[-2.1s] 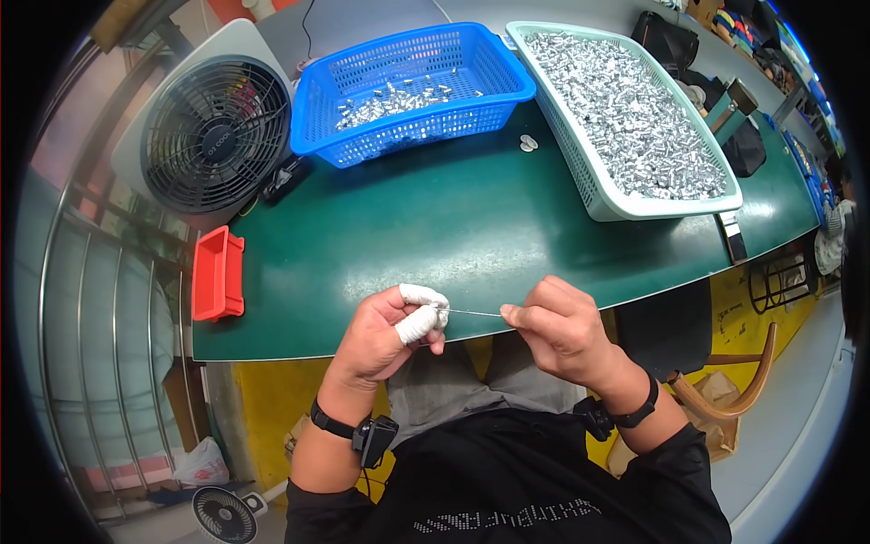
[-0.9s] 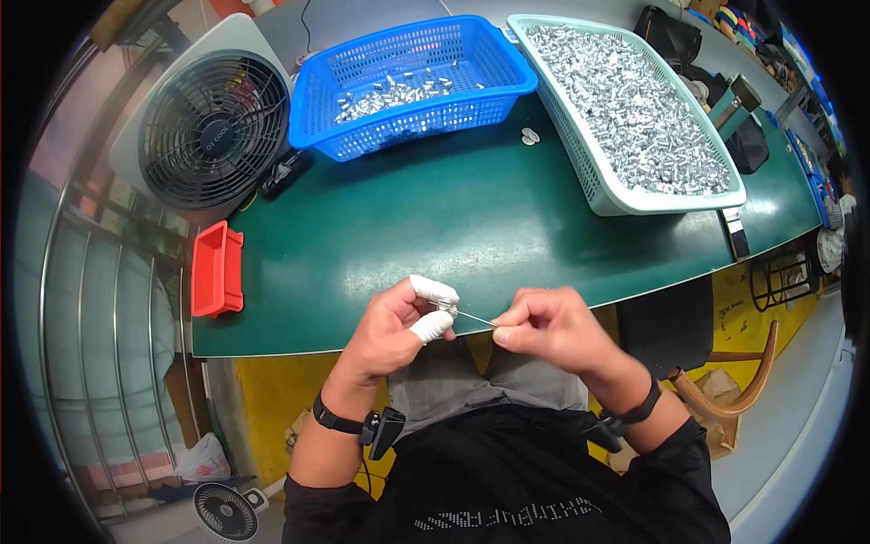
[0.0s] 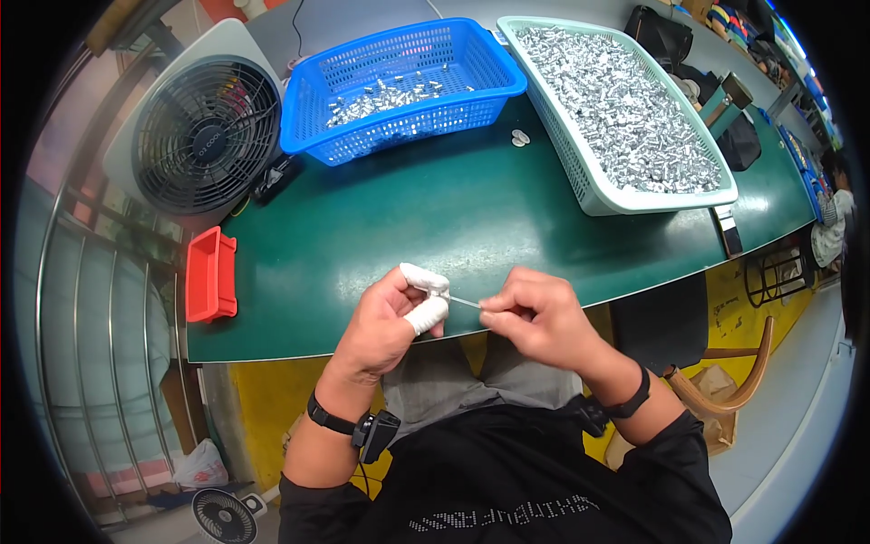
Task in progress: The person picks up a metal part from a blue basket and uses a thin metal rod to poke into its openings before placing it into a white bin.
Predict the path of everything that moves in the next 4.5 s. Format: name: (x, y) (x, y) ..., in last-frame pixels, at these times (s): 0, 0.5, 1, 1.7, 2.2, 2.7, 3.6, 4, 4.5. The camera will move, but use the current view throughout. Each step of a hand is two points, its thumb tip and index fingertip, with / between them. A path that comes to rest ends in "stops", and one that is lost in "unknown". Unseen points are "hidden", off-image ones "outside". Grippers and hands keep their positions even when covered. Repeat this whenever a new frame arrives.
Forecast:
thin metal rod: (464, 302) (481, 295) (461, 296) (450, 299) (451, 297) (450, 299) (447, 308) (444, 306) (440, 321)
small silver metal part: (438, 292) (413, 280) (405, 281) (407, 287) (408, 286) (408, 288) (416, 299) (410, 299) (395, 310)
left hand: (442, 299)/(443, 288) (419, 294)/(420, 275) (394, 284)/(403, 272) (393, 283)/(413, 277) (394, 284)/(412, 277) (394, 285)/(411, 279) (399, 283)/(402, 296) (400, 290)/(399, 299) (398, 313)/(396, 294)
right hand: (490, 303)/(490, 295) (515, 311)/(513, 304) (500, 321)/(496, 310) (479, 321)/(477, 311) (483, 320)/(481, 312) (480, 321)/(478, 313) (472, 319)/(475, 316) (475, 324)/(483, 329) (468, 336)/(467, 333)

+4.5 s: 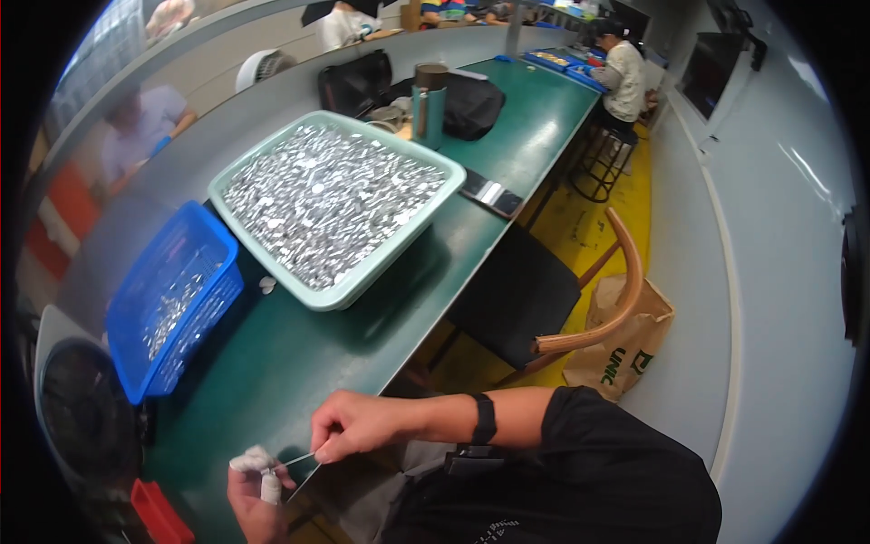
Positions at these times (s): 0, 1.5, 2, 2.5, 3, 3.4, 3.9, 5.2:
thin metal rod: (296, 460) (295, 446) (297, 440) (293, 445) (295, 433) (304, 417) (302, 415) (292, 445)
small silver metal part: (268, 469) (272, 442) (272, 442) (267, 446) (256, 450) (238, 447) (227, 450) (266, 445)
left hand: (270, 470)/(261, 458) (270, 451)/(267, 436) (274, 450)/(267, 437) (269, 453)/(263, 441) (256, 457)/(250, 449) (243, 455)/(236, 445) (232, 454)/(226, 447) (268, 450)/(260, 440)
right hand: (322, 458)/(324, 455) (325, 446)/(323, 443) (326, 443)/(324, 440) (320, 444)/(317, 442) (320, 430)/(316, 428) (332, 415)/(325, 413) (331, 415)/(324, 412) (318, 446)/(316, 445)

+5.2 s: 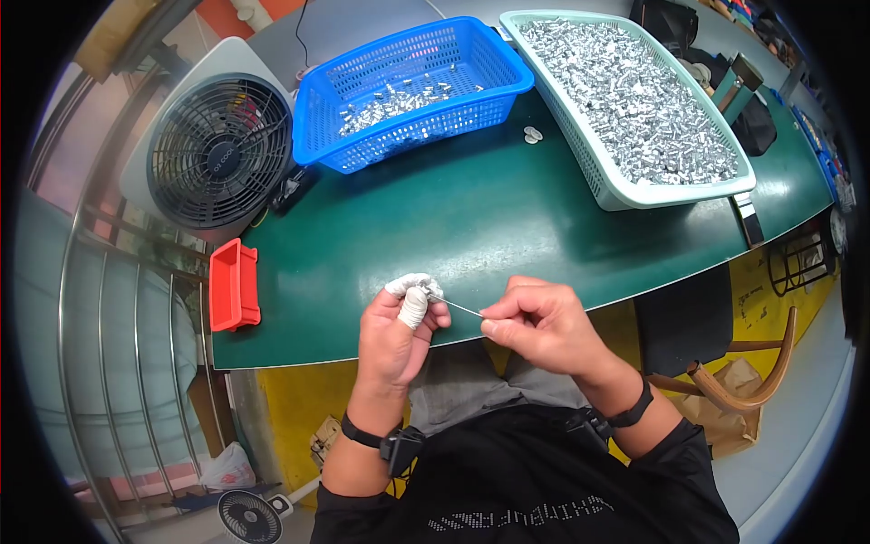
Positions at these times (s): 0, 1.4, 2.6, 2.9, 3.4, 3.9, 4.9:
thin metal rod: (462, 307) (459, 310) (466, 317) (462, 312) (465, 311) (474, 318) (493, 292)
small silver metal part: (426, 290) (411, 297) (438, 314) (423, 303) (421, 303) (443, 312) (346, 294)
left hand: (424, 297)/(421, 281) (409, 310)/(411, 283) (448, 325)/(427, 286) (433, 316)/(402, 282) (407, 307)/(421, 289) (426, 314)/(444, 302) (352, 300)/(351, 284)
right hand: (491, 325)/(489, 322) (496, 332)/(494, 323) (498, 324)/(494, 318) (503, 327)/(500, 318) (496, 334)/(494, 328) (497, 336)/(495, 330) (524, 314)/(524, 311)

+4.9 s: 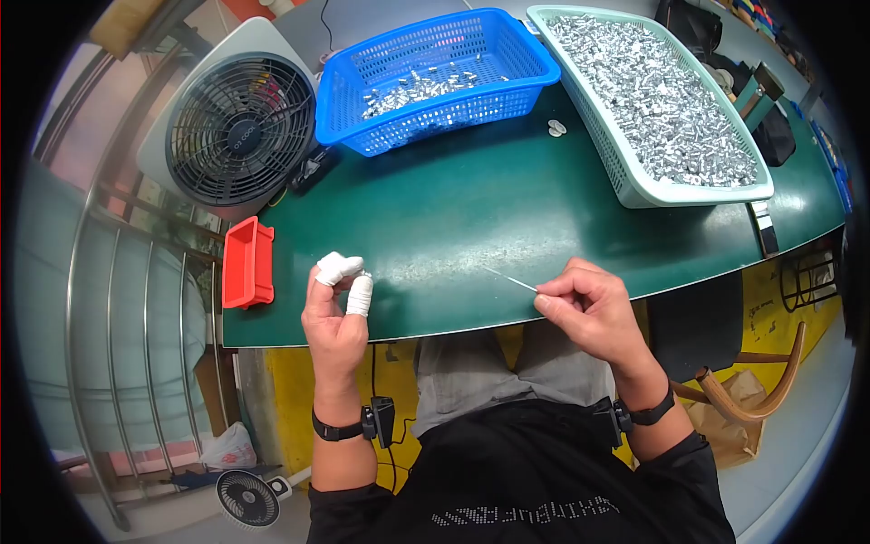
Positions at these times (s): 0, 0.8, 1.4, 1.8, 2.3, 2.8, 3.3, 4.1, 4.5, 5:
thin metal rod: (511, 279) (570, 225) (571, 249) (594, 258) (592, 261) (590, 263) (547, 255) (473, 294) (475, 298) (486, 308)
small silver metal part: (363, 273) (337, 243) hidden hidden hidden hidden hidden hidden hidden hidden
small silver metal part: hidden hidden hidden hidden hidden (509, 186) (373, 288) (434, 282) (436, 285) (447, 302)
left hand: (369, 279)/(369, 263) (339, 255)/(336, 238) (410, 88)/(403, 78) (612, 98)/(608, 75) (655, 114)/(660, 109) (503, 202)/(511, 176) (377, 297)/(369, 278) (430, 295)/(424, 274) (441, 301)/(431, 276) (447, 315)/(444, 293)
right hand: (541, 303)/(541, 300) (596, 258)/(598, 254) (593, 265)/(594, 253) (617, 274)/(618, 265) (606, 280)/(611, 271) (611, 278)/(616, 274) (575, 281)/(573, 272) (507, 317)/(506, 309) (513, 319)/(510, 313) (519, 325)/(519, 326)

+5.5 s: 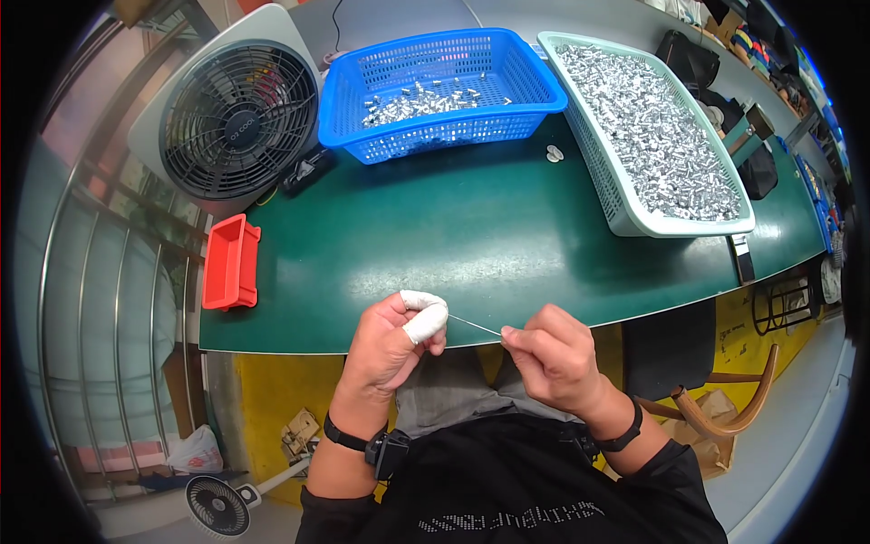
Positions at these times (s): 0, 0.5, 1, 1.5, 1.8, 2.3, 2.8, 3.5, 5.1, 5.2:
thin metal rod: (476, 325) (480, 322) (481, 326) (483, 332) (484, 326) (494, 326) (496, 316) (496, 313) (490, 328) (489, 334)
small silver metal part: (444, 313) (449, 308) (449, 311) (459, 311) (466, 311) (482, 318) (479, 311) hidden (451, 311) (464, 322)
left hand: (439, 318)/(440, 312) (442, 316)/(446, 308) (441, 315)/(445, 303) (446, 319)/(450, 317) (457, 306)/(452, 312) (474, 316)/(470, 318) (467, 310)/(469, 304) (470, 301)/(471, 303) (441, 300)/(460, 309) (449, 313)/(461, 318)
right hand: (510, 342)/(510, 338) (514, 340)/(516, 330) (511, 349)/(508, 341) (507, 348)/(508, 340) (508, 351)/(510, 343) (511, 351)/(515, 346) (518, 325)/(522, 328) (512, 332)/(514, 324) (512, 350)/(512, 344) (508, 353)/(508, 348)

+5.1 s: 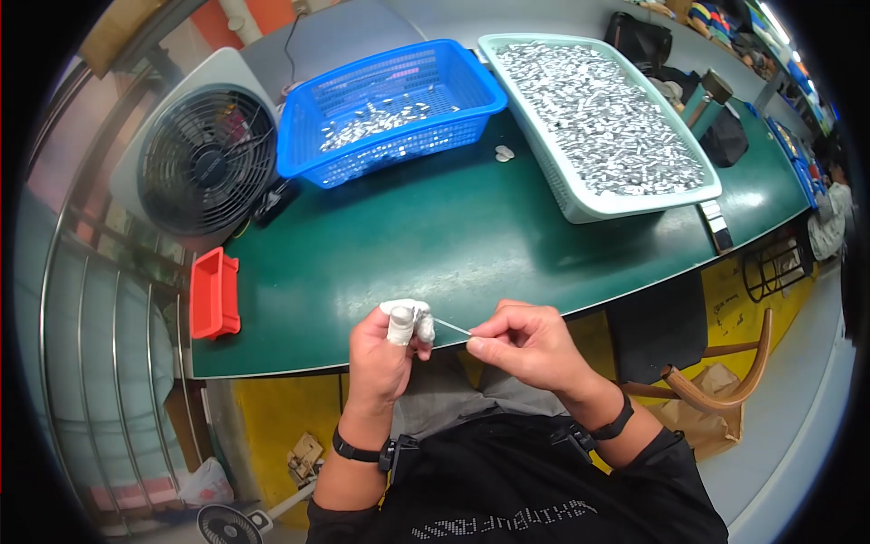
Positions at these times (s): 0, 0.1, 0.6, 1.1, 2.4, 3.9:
small silver metal part: (415, 314) (428, 323) (429, 319) (430, 315) (390, 294) (410, 317)
left hand: (403, 305)/(424, 312) (411, 316)/(426, 321) (431, 316)/(432, 327) (432, 312)/(441, 310) (377, 301)/(390, 282) (408, 322)/(415, 308)

